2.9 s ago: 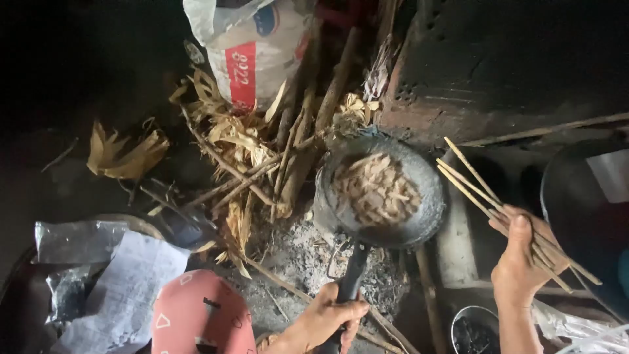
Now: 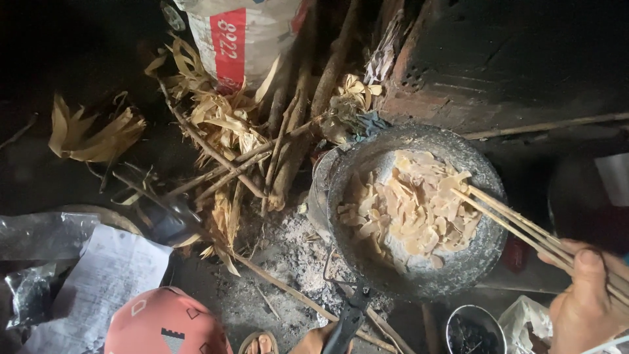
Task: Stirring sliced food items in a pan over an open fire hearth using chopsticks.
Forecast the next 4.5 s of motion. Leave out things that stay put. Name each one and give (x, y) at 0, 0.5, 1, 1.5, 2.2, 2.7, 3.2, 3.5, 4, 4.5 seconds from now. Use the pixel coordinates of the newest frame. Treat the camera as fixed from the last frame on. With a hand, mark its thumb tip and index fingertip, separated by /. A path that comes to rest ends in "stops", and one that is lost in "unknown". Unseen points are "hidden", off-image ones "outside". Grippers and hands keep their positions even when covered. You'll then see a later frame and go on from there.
speckled frying pan with black handle: hidden hidden (401, 204) (393, 204) (389, 204) (381, 196) (379, 181) (379, 168) (380, 179) (382, 180)
bunch of long wooden chopsticks: (545, 244) (483, 260) (522, 240) (474, 275) (486, 266) (501, 242) (445, 230) (473, 210) (428, 218) (441, 214)
right hand: (583, 247)/(568, 246) (492, 265)/(486, 265) (533, 242)/(528, 240) (478, 276)/(465, 272) (475, 263)/(474, 260) (491, 234)/(489, 231) (438, 228)/(430, 226) (457, 208)/(454, 202) (424, 216)/(419, 212) (433, 215)/(432, 214)

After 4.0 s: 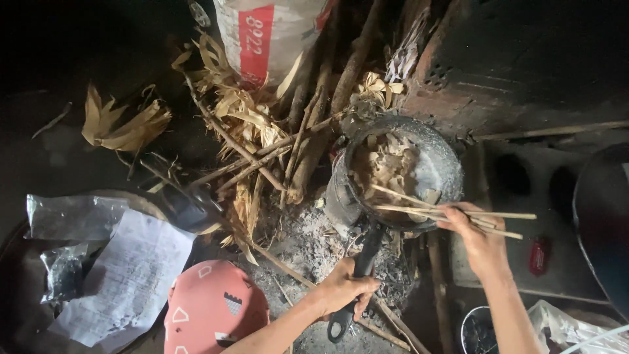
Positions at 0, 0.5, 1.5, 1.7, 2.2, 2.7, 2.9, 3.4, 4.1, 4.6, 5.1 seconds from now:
bunch of long wooden chopsticks: (452, 213) (466, 210) (470, 190) (458, 174) (425, 154) (442, 141) (445, 164) (411, 211) (434, 203) (445, 204) (433, 195)
right hand: (447, 211)/(443, 207) (457, 210)/(456, 209) (482, 177)/(481, 160) (484, 145)/(480, 133) (422, 124)/(429, 143) (441, 125)/(446, 122) (444, 150)/(444, 166) (414, 215)/(409, 203) (427, 222)/(426, 200) (442, 200)/(434, 187) (431, 210)/(424, 196)

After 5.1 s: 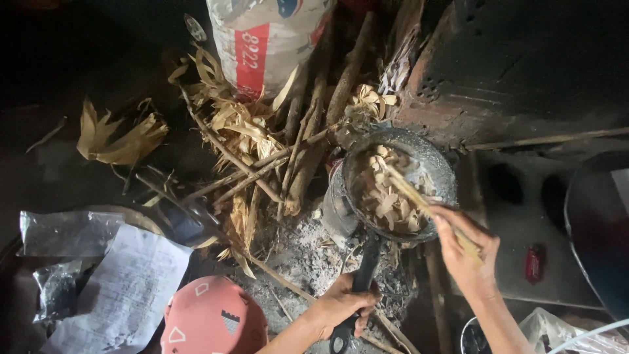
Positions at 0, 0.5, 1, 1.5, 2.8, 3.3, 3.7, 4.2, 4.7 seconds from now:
bunch of long wooden chopsticks: (430, 209) (444, 206) (408, 215) (439, 199) (450, 200) (445, 248) (451, 212) (442, 221) (456, 213)
right hand: (429, 224)/(421, 210) (440, 206)/(433, 197) (408, 224)/(402, 209) (430, 199)/(423, 191) (441, 199)/(436, 191) (443, 259)/(430, 242) (444, 212)/(438, 203) (442, 233)/(436, 222) (447, 213)/(440, 205)

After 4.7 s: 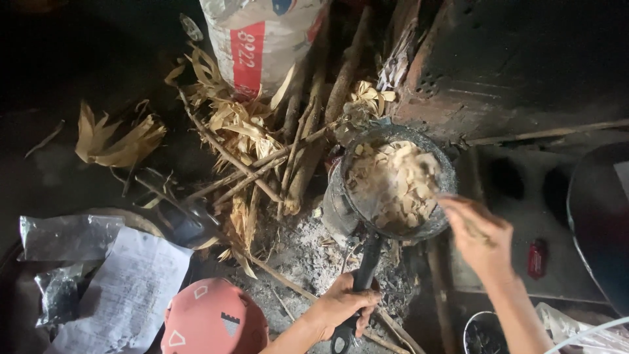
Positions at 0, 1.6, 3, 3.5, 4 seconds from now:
bunch of long wooden chopsticks: (454, 208) (429, 228) (437, 242) (447, 199) (431, 183)
right hand: (446, 208)/(438, 201) (432, 234)/(423, 223) (428, 243)/(415, 235) (442, 201)/(434, 191) (429, 191)/(420, 182)

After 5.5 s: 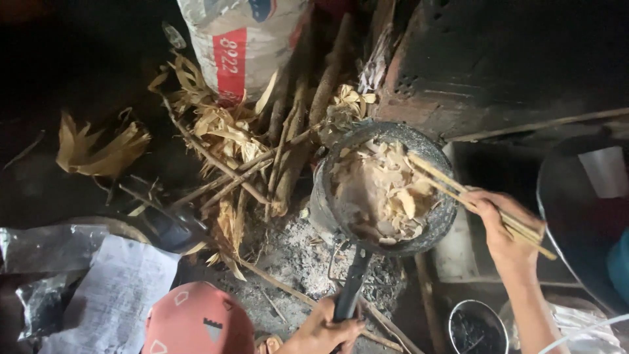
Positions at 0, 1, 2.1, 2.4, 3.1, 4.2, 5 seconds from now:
speckled frying pan with black handle: (390, 189) (390, 213) (381, 207) (389, 212) (383, 208) stops
bunch of long wooden chopsticks: (482, 206) (472, 233) (485, 257) (503, 236) (466, 257) (445, 263) (497, 239)
left hand: (364, 327)/(361, 326) (352, 353)/(351, 342) (346, 346)/(342, 339) (351, 348)/(343, 343) (353, 347)/(346, 339) stops
right hand: (473, 201)/(462, 199) (469, 244)/(461, 229) (478, 258)/(463, 253) (494, 237)/(484, 234) (456, 262)/(443, 252) (440, 259)/(429, 260) (533, 224)/(524, 231)

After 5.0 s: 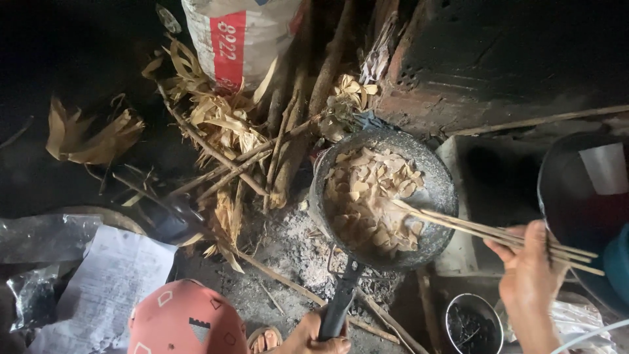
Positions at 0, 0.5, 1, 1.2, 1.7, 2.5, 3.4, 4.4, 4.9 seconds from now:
bunch of long wooden chopsticks: (498, 236) (497, 244) (441, 262) (446, 251) (424, 260) (408, 257) (407, 263) (483, 246) (481, 267)
right hand: (536, 221)/(526, 228) (505, 232)/(492, 234) (439, 258)/(438, 255) (434, 249)/(436, 247) (409, 261)/(415, 257) (393, 255)/(394, 245) (410, 276)/(404, 266) (470, 249)/(466, 247) (461, 267)/(458, 262)

